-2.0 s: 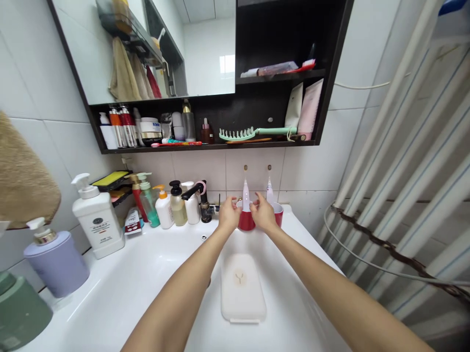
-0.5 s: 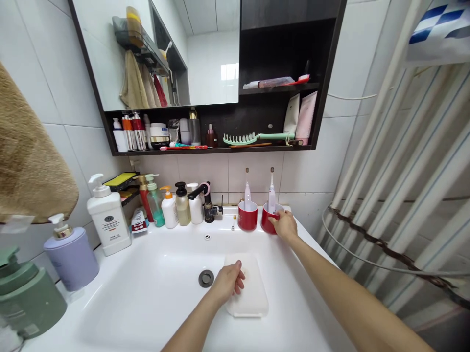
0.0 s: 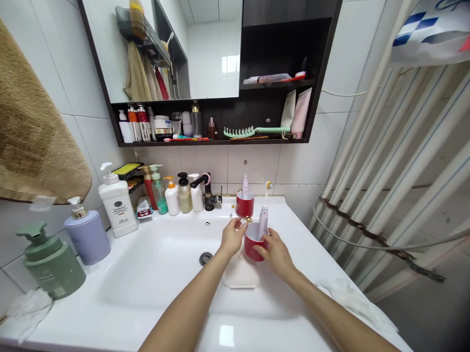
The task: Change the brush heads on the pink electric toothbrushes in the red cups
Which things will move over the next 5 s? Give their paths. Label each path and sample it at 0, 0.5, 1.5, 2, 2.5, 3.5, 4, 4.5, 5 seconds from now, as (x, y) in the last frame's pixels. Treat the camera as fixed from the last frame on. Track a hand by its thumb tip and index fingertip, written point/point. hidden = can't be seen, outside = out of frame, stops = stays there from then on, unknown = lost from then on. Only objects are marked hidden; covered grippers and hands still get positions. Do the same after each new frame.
red cup with gold handle: (255, 243) (246, 250) (248, 246) stops
pink electric toothbrush with cartoon print: (263, 223) (240, 222) (233, 249) (231, 251) (231, 252) (234, 242) (239, 238) (238, 243) (233, 251)
white toothbrush head: (267, 193) (228, 185) (211, 223) (208, 214) (208, 216) (227, 206) stops
white toothbrush head: (231, 210) (231, 210) (231, 210) (231, 210) (231, 210) (231, 210) (235, 206) (215, 211) (209, 213)
left hand: (245, 226)/(243, 221) (236, 207)/(234, 204) (218, 220)/(220, 223) (216, 222)/(218, 225) (214, 224)/(217, 226) (227, 212)/(226, 213) (234, 213)/(233, 212) (221, 215)/(220, 217) (215, 215)/(214, 220)
right hand: (258, 245)/(258, 245) (250, 256)/(248, 254) (234, 257)/(233, 262) (232, 260)/(233, 266) (231, 259)/(233, 267) (236, 259)/(230, 254) (239, 257)/(232, 249) (239, 257)/(234, 253) (236, 261)/(232, 261)

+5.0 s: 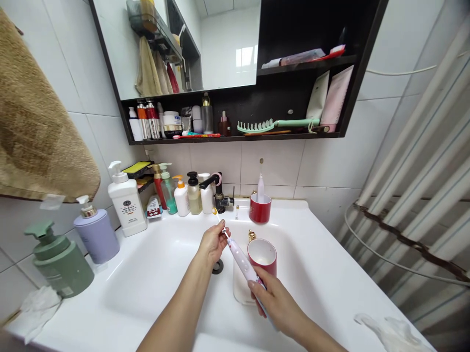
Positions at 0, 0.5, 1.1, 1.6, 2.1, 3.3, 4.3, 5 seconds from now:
red cup with gold handle: (263, 258) (263, 258) (263, 258) (263, 258) (263, 258) (285, 254) (287, 211) (287, 215)
red cup with gold handle: (260, 208) (260, 208) (260, 208) (260, 208) (260, 208) (260, 208) (265, 213) (263, 276)
pink electric toothbrush with cartoon print: (246, 268) (246, 269) (250, 269) (252, 270) (252, 273) (283, 222) (284, 191) (282, 191)
pink and blue electric toothbrush: (261, 188) (261, 188) (261, 188) (261, 188) (261, 188) (261, 188) (264, 191) (252, 242)
white toothbrush head: (218, 218) (220, 216) (225, 215) (228, 217) (231, 215) (288, 189) (288, 167) (286, 166)
white toothbrush head: (261, 166) (261, 166) (261, 166) (261, 166) (261, 166) (261, 166) (268, 168) (245, 208)
left hand: (225, 221)/(224, 226) (228, 221)/(225, 227) (235, 224)/(235, 230) (236, 225)/(239, 232) (239, 225)/(242, 232) (279, 253)/(286, 255) (264, 212)/(267, 212) (260, 275)/(264, 270)
right hand: (249, 280)/(244, 278) (248, 278)/(247, 284) (248, 274)/(243, 273) (251, 273)/(247, 282) (248, 274)/(244, 280) (279, 225)/(275, 227) (287, 192)/(289, 190) (255, 246)/(252, 239)

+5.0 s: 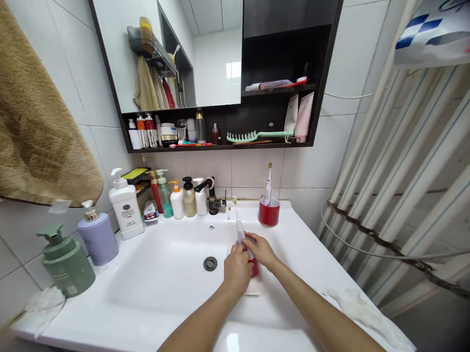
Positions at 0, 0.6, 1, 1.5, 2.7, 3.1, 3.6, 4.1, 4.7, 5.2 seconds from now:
red cup with gold handle: (252, 265) (246, 257) (247, 250) stops
pink and blue electric toothbrush: (242, 238) (255, 210) (246, 262) (238, 263) (239, 265) (240, 265) (241, 266) (247, 258) (247, 243) (250, 253)
white toothbrush head: (236, 207) (271, 173) (219, 217) (213, 219) (212, 221) (213, 222) (212, 224) (228, 215) (237, 215) (237, 215)
left hand: (249, 264)/(252, 260) (234, 238)/(235, 236) (227, 226)/(232, 229) (220, 227)/(222, 231) (218, 226)/(222, 231) (219, 226)/(221, 228) (218, 227)/(219, 229) (231, 221)/(231, 222) (234, 211)/(231, 212) unknown
right hand: (244, 239)/(242, 235) (252, 213)/(250, 216) (238, 252)/(236, 258) (231, 254)/(229, 261) (232, 256)/(230, 262) (234, 257)/(233, 265) (233, 258)/(233, 267) (240, 250)/(236, 254) stops

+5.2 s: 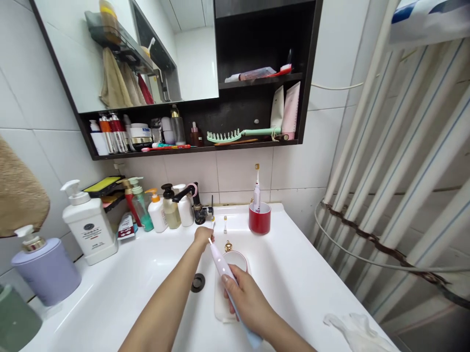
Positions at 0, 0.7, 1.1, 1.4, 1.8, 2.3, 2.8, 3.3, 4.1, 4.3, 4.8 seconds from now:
red cup with gold handle: (236, 264) (236, 264) (236, 264) (236, 264) (236, 264) (236, 264) (236, 264) (237, 285) (237, 222) (238, 222) (234, 219)
pink and blue electric toothbrush: (231, 287) (227, 303) (227, 304) (228, 304) (228, 301) (227, 302) (232, 251) (232, 251) (235, 197) (235, 196) (226, 199)
white toothbrush head: (209, 223) (192, 235) (192, 235) (194, 234) (198, 234) (203, 231) (229, 193) (228, 214) (233, 175) stops
right hand: (223, 276)/(219, 279) (213, 288)/(215, 300) (214, 285)/(215, 301) (214, 286)/(215, 298) (214, 285)/(213, 290) (214, 280)/(215, 294) (225, 240)/(224, 243) (228, 247)/(226, 249) (231, 199)/(232, 196) (234, 197)/(234, 193) (245, 203)/(266, 169)

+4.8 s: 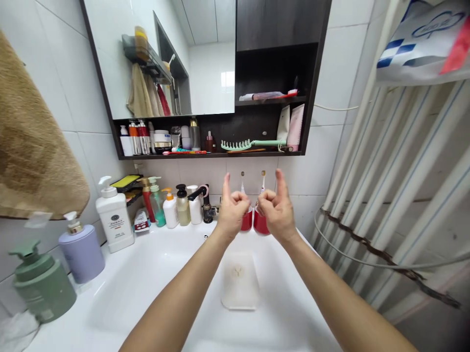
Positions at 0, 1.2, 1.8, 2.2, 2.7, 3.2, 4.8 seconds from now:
red cup with gold handle: (261, 222) (262, 220) (261, 250) (247, 279) (245, 262) stops
pink electric toothbrush with cartoon print: (262, 192) (261, 200) (267, 228) (254, 249) (229, 250) (223, 260) (234, 251)
white toothbrush head: (263, 178) (263, 178) (275, 197) (262, 221) (197, 212) (199, 227) (220, 219)
left hand: (250, 201)/(228, 176) (225, 244)/(235, 269) (237, 248)/(237, 249) (258, 250)/(258, 241) (215, 229)/(214, 229) (208, 233)/(210, 236) (225, 223)/(223, 225)
right hand: (259, 201)/(276, 175) (261, 214)/(264, 212) (262, 251)/(261, 249) (248, 275)/(243, 265) (237, 260)/(236, 248) (227, 274)/(228, 277) (236, 270)/(231, 262)

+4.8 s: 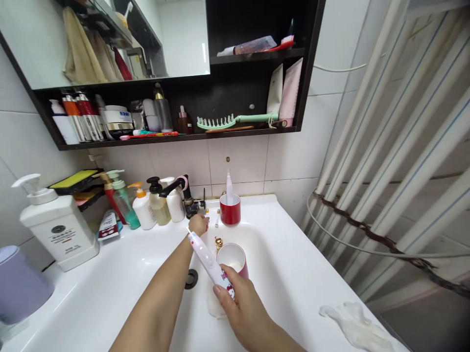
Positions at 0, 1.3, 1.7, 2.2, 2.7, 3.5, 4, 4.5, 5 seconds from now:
red cup with gold handle: (233, 263) (233, 263) (233, 263) (233, 263) (233, 263) (233, 263) (233, 263) (233, 263) (235, 279)
pink electric toothbrush with cartoon print: (212, 267) (218, 261) (207, 275) (204, 280) (208, 280) (209, 278) (209, 275) (224, 256) (229, 248)
white toothbrush head: (217, 218) (197, 221) (170, 231) (175, 229) (180, 227) (183, 224) (184, 222) (218, 192) (226, 205)
left hand: (209, 219)/(206, 221) (203, 226)/(206, 229) (175, 232)/(174, 237) (178, 230)/(176, 238) (185, 232)/(185, 236) (191, 234)/(191, 237) (192, 233)/(194, 236) (209, 242)/(212, 240) (226, 285)/(229, 278)
right hand: (218, 288)/(212, 275) (225, 278)/(217, 270) (214, 294)/(209, 289) (209, 297)/(206, 290) (209, 298)/(208, 286) (208, 298)/(208, 280) (210, 295)/(209, 275) (220, 252)/(216, 259) (225, 244)/(226, 249)

